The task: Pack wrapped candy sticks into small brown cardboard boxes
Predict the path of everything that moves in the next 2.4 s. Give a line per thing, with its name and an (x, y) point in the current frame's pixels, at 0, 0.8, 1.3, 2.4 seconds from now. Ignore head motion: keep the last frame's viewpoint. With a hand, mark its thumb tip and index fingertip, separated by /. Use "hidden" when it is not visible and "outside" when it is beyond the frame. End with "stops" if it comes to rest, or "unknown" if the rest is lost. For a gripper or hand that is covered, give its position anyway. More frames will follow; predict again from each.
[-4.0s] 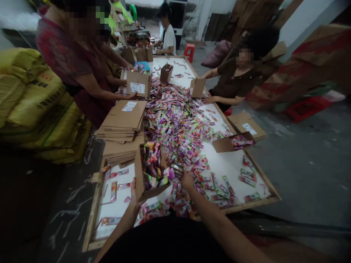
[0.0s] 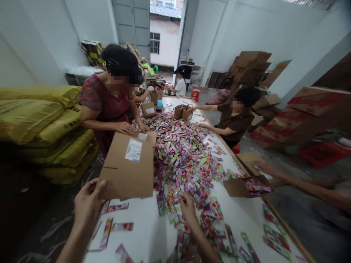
brown cardboard box with white label: (129, 165) (156, 237) (156, 260) (160, 257)
left hand: (105, 179)/(103, 176) (131, 221)/(129, 214) (141, 251)/(137, 229) (144, 250)/(144, 238)
right hand: (179, 196)/(178, 196) (179, 227)/(176, 217) (174, 256)/(176, 236) (174, 250)/(177, 234)

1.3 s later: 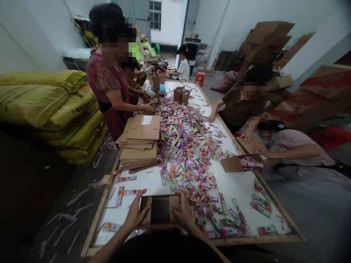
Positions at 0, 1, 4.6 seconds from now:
brown cardboard box with white label: (160, 210) (163, 208) (159, 186)
left hand: (148, 204)/(144, 190) (150, 203)/(150, 196) (152, 184)/(158, 188)
right hand: (174, 208)/(175, 195) (174, 204)/(177, 195) (167, 175)/(164, 178)

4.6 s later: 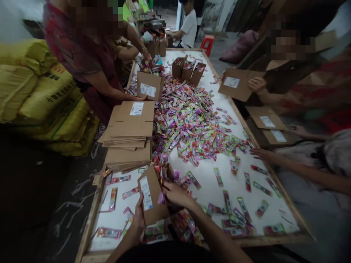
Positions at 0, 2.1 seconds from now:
brown cardboard box with white label: (153, 195) (149, 209)
handful of wrapped candy sticks: (166, 183) (161, 214)
left hand: (146, 192)/(154, 193) (138, 207)/(152, 207)
right hand: (162, 188)/(158, 189) (153, 233)/(147, 204)

